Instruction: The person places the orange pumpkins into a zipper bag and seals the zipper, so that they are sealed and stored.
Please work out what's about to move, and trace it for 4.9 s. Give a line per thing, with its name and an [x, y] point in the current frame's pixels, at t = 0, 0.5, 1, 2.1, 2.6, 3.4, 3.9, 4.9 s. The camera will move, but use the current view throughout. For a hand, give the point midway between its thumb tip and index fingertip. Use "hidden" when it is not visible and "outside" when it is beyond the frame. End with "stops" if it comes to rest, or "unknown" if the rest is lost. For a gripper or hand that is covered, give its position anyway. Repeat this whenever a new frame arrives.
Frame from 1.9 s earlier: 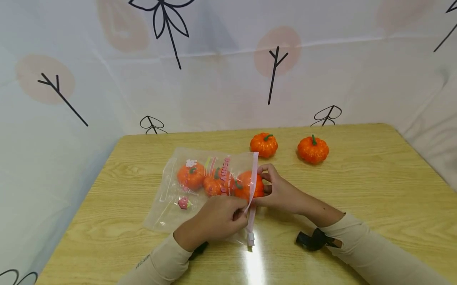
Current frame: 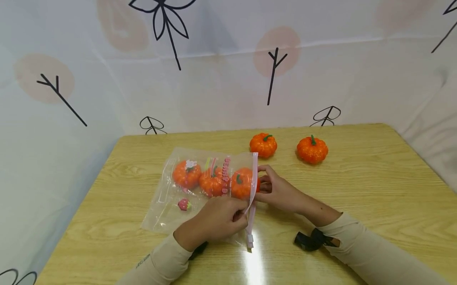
small orange pumpkin: [187, 174] [185, 174] [184, 174] [180, 175] [178, 175] stops
small orange pumpkin: [214, 182] [211, 182] [211, 182] [206, 184] [202, 186] [198, 188] [195, 190] [193, 193]
small orange pumpkin: [244, 184] [242, 183] [241, 184] [236, 187] [234, 188] [231, 190] [230, 192] hidden
left hand: [246, 220] [246, 220] [246, 220] [245, 220] [246, 219] [246, 214] stops
right hand: [258, 182] [260, 180] [260, 188] [256, 190] [255, 187] [254, 196] [253, 201] [261, 183]

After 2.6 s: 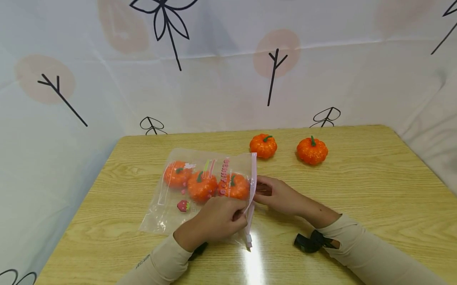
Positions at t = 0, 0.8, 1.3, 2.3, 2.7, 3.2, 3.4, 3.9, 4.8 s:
small orange pumpkin: [202, 187] [198, 189] [195, 190] stops
left hand: [245, 220] [246, 215] [248, 211] [244, 212] stops
right hand: [255, 188] [254, 196] [252, 202] [261, 184] [271, 171] [286, 160] [293, 155] [310, 146] [315, 153]

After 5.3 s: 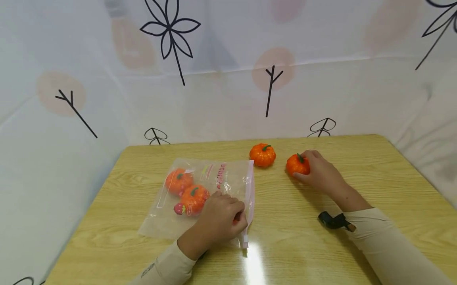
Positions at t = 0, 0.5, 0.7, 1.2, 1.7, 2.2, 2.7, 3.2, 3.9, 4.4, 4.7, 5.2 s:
small orange pumpkin: [298, 166] [289, 171] [286, 172] [279, 177] [273, 182] [269, 185] [267, 194] [261, 200] [252, 197] [249, 195] [249, 192] [248, 190]
right hand: [304, 166] [296, 172] [293, 173] [286, 178] [280, 182] [276, 187] [272, 196] [267, 202] [257, 198] [254, 197] [255, 194] [262, 194]

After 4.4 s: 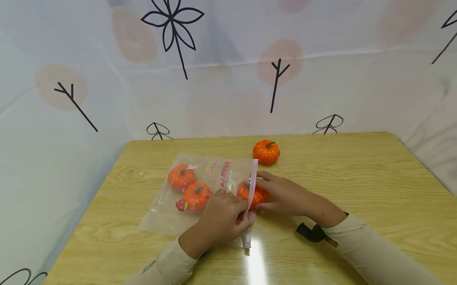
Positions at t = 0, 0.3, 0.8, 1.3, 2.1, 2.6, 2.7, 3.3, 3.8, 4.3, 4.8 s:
small orange pumpkin: [252, 194] [252, 191] [252, 189] [247, 188] [237, 185] stops
right hand: [257, 195] [258, 193] [266, 192] [267, 195] [261, 194] [261, 191] [261, 190] [267, 177] [273, 169] [277, 159] [272, 156]

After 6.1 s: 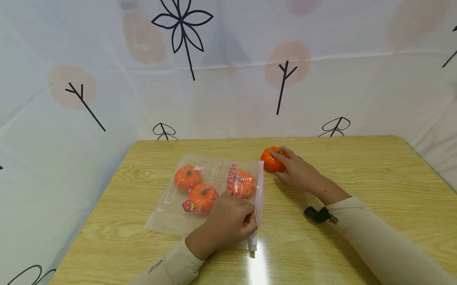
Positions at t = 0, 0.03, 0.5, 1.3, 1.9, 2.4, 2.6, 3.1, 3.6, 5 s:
small orange pumpkin: [241, 184] [241, 184] [241, 184] [241, 184] [241, 184] [241, 184] [241, 184] [241, 184] [240, 184] [231, 182]
small orange pumpkin: [273, 159] [274, 159] [276, 165] [278, 170] [278, 175] [279, 178] [278, 181] [277, 189] [271, 191] [257, 194]
right hand: [280, 162] [281, 163] [283, 169] [283, 171] [283, 173] [284, 178] [284, 182] [283, 187] [277, 190] [266, 193]

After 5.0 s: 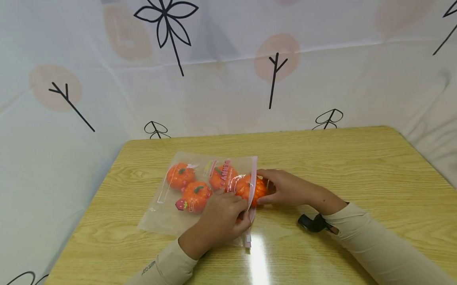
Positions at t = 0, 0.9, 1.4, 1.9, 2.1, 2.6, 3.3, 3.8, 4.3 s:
small orange pumpkin: [196, 196] [196, 196] [194, 198] [192, 199] [192, 200] [191, 201] stops
small orange pumpkin: [224, 179] [217, 176] [212, 175] [208, 174] [208, 174] [206, 175] stops
small orange pumpkin: [251, 190] [245, 186] [240, 183] [237, 181] [236, 180] [234, 180] [231, 181] [230, 182] [227, 182]

